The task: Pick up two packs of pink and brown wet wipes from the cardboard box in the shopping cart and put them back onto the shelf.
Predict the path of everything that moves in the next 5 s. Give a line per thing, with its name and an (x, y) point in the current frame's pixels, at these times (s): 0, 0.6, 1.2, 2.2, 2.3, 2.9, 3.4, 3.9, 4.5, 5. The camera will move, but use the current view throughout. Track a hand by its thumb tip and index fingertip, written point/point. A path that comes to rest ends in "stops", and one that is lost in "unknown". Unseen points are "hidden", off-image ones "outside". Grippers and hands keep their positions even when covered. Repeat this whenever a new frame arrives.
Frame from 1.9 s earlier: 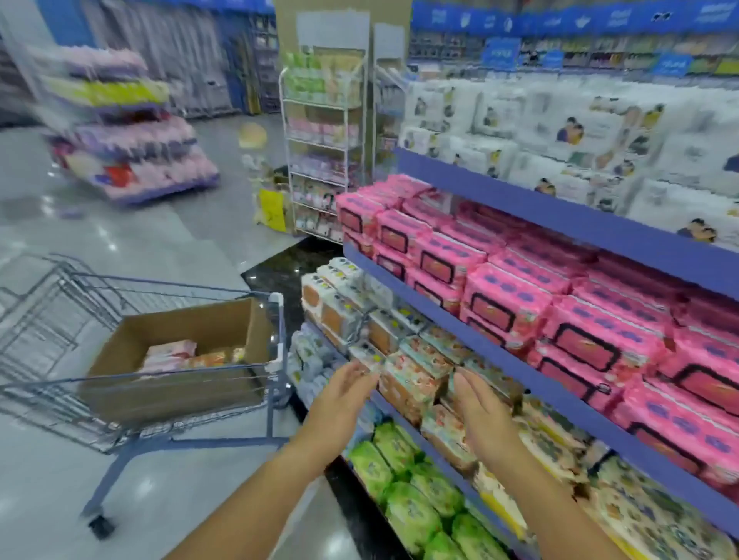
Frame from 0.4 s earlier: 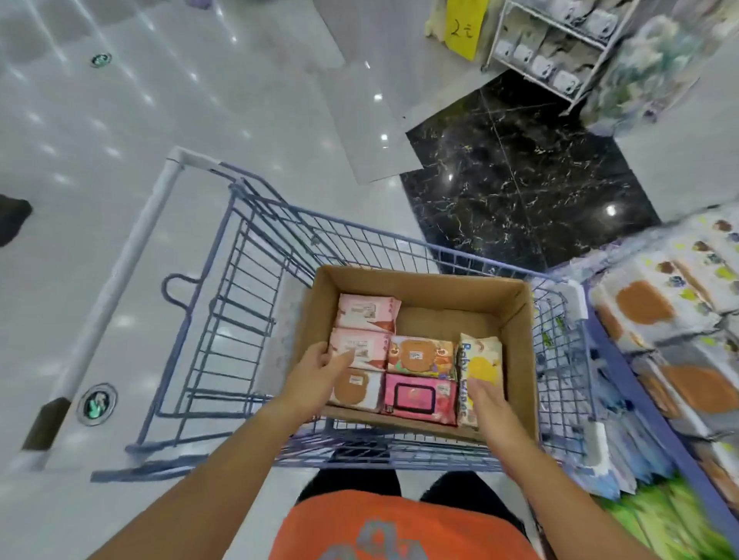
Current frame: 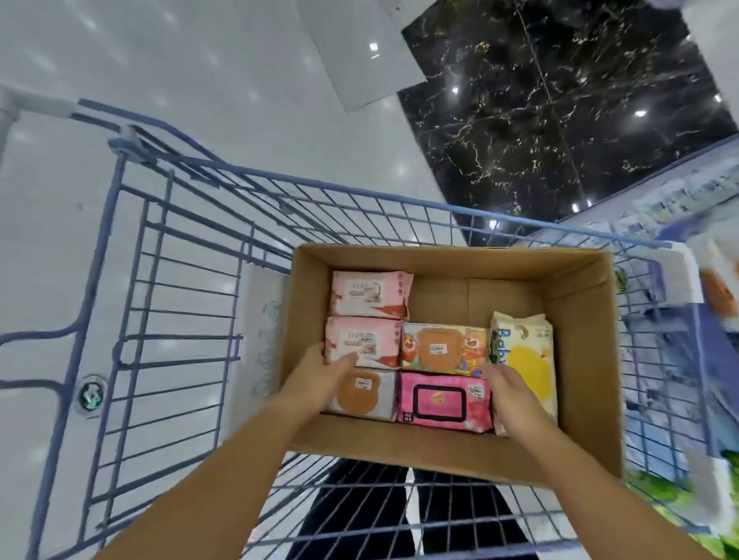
light pink wet wipes pack: (364, 342) (364, 342) (368, 344) (366, 352) (362, 352) (458, 361) hidden hidden hidden hidden
brown cartoon bear wet wipes pack: (443, 349) (443, 349) (448, 348) (479, 357) (490, 363) outside hidden hidden hidden hidden
left hand: (360, 350)/(339, 348) (374, 353)/(344, 340) (368, 351)/(353, 348) (370, 356)/(362, 344) (360, 356)/(352, 343) (443, 394)/(433, 329) unknown
right hand: (487, 359)/(480, 370) (449, 345)/(478, 347) (463, 343)/(465, 343) (487, 358)/(495, 348) (502, 366)/(509, 352) outside unknown

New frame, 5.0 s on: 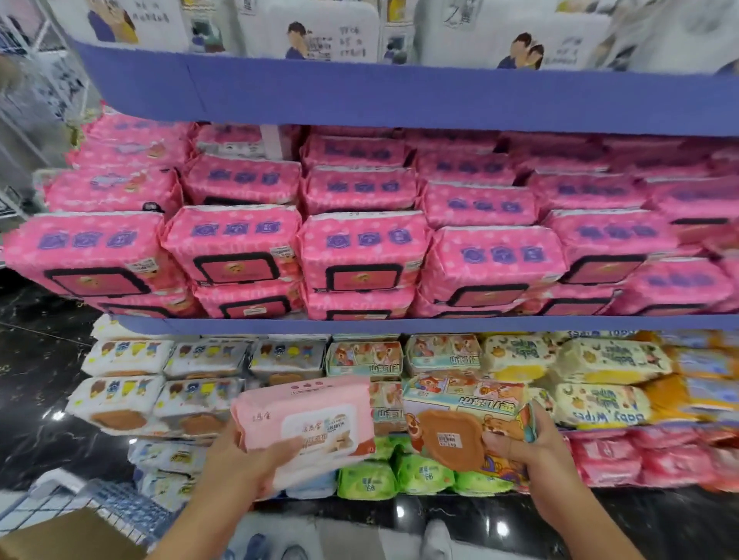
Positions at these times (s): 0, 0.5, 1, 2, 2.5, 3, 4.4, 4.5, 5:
light pink wet wipes pack: (305, 430) (415, 419) (415, 441) (476, 410) (616, 372) outside outside outside outside
brown cartoon bear wet wipes pack: (468, 428) (484, 398) (458, 397) hidden hidden hidden hidden hidden hidden
left hand: (314, 443)/(282, 418) (420, 439)/(377, 415) (419, 459)/(379, 440) (471, 420)/(435, 388) (620, 384)/(569, 322) outside outside outside outside
right hand: (482, 458)/(496, 395) (491, 403)/(496, 361) (479, 413)/(477, 382) (518, 386)/(521, 380) (702, 379)/(693, 361) unknown

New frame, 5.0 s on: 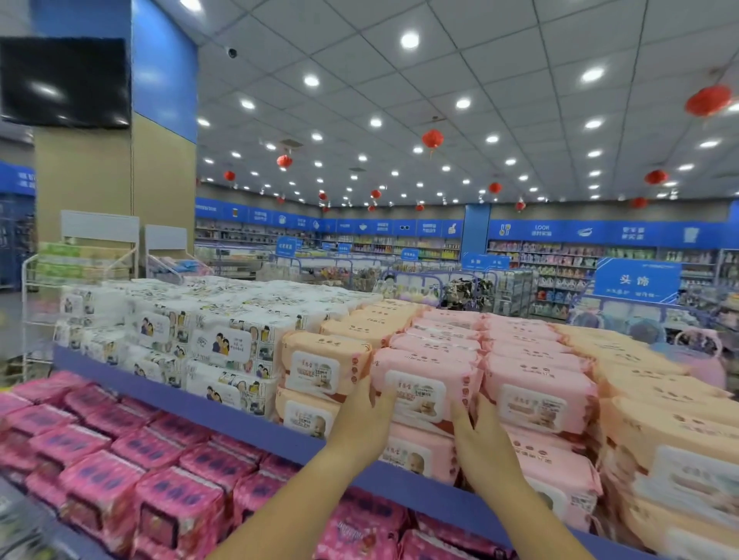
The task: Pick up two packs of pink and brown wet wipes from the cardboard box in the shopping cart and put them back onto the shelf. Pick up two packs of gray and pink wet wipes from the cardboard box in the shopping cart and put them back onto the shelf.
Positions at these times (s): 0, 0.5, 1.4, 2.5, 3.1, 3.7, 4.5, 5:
left hand: (394, 376)/(384, 368) (295, 425)/(303, 413) outside outside outside outside outside outside
right hand: (453, 393)/(463, 382) (354, 438)/(385, 417) outside outside outside outside outside outside

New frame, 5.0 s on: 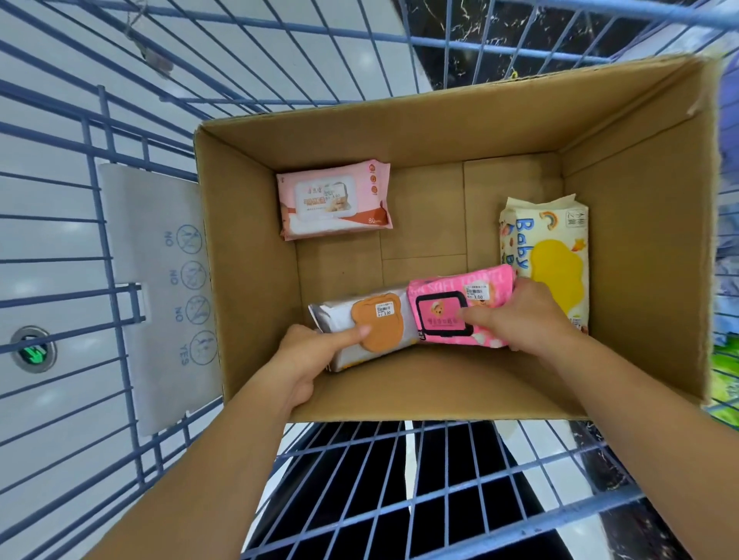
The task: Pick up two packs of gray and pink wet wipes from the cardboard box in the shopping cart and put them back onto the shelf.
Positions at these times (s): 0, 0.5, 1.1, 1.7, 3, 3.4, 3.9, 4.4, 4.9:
gray wet wipes pack with orange lid: (367, 327) (363, 309) (249, 248) hidden hidden hidden hidden hidden hidden
hot pink wet wipes pack with black-rimmed lid: (462, 308) (470, 298) outside hidden hidden hidden hidden hidden hidden
left hand: (373, 333)/(337, 331) (366, 313)/(354, 309) (256, 276)/(241, 224) unknown
right hand: (456, 313)/(479, 299) (468, 298)/(495, 282) outside unknown

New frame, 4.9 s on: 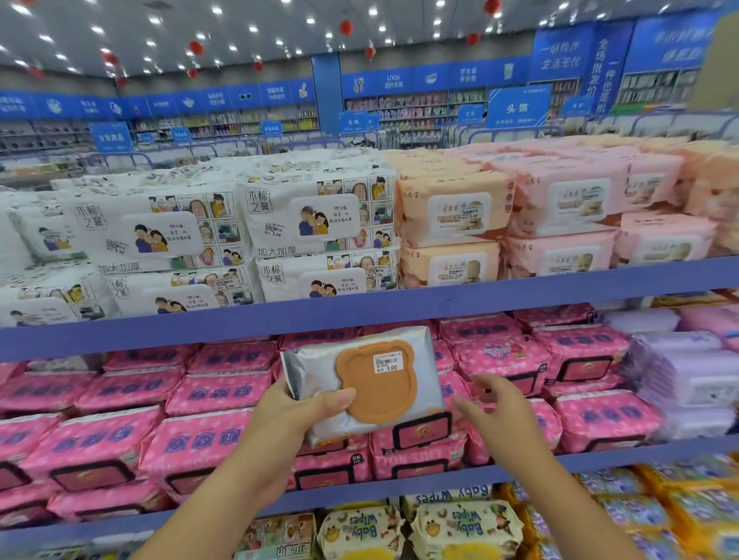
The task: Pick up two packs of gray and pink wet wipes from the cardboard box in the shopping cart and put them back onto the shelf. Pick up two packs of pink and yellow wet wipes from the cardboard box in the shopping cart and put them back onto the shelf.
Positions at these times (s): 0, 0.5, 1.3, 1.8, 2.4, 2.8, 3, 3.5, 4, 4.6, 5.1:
gray wet wipes pack with orange lid: (364, 384) (405, 351) (258, 362) outside outside outside outside outside outside outside outside
left hand: (361, 397)/(358, 372) (380, 369)/(381, 333) (200, 385)/(197, 333) outside outside outside outside outside outside outside outside
right hand: (455, 394)/(470, 373) (473, 313)/(447, 320) (255, 322)/(265, 308) outside/(89, 513) outside outside outside outside outside outside outside

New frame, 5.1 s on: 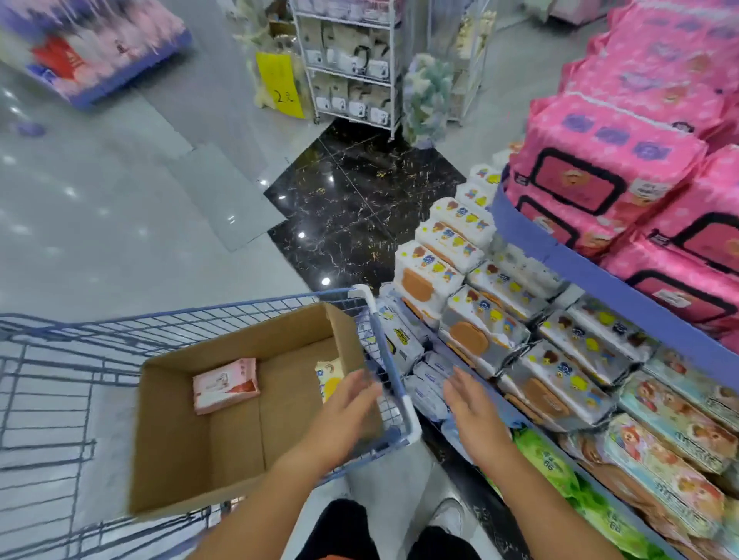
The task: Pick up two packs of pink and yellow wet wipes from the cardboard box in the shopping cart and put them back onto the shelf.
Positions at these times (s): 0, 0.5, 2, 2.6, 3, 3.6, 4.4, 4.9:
light pink wet wipes pack: (225, 384) (225, 384) (234, 387) (249, 386) (244, 383) (205, 348) (603, 396) hidden
yellow baby wipes pack: (330, 381) (330, 381) (304, 402) (291, 406) (289, 403) (307, 371) hidden hidden
left hand: (381, 380)/(369, 366) (215, 377)/(221, 377) (221, 383)/(201, 396) (231, 378)/(233, 393) (234, 372)/(232, 384) (177, 345)/(184, 341) outside/(575, 376) unknown
right hand: (443, 382)/(450, 363) (286, 383)/(303, 369) (305, 393)/(330, 390) (293, 399)/(308, 397) (298, 392)/(307, 392) (327, 376)/(337, 370) unknown

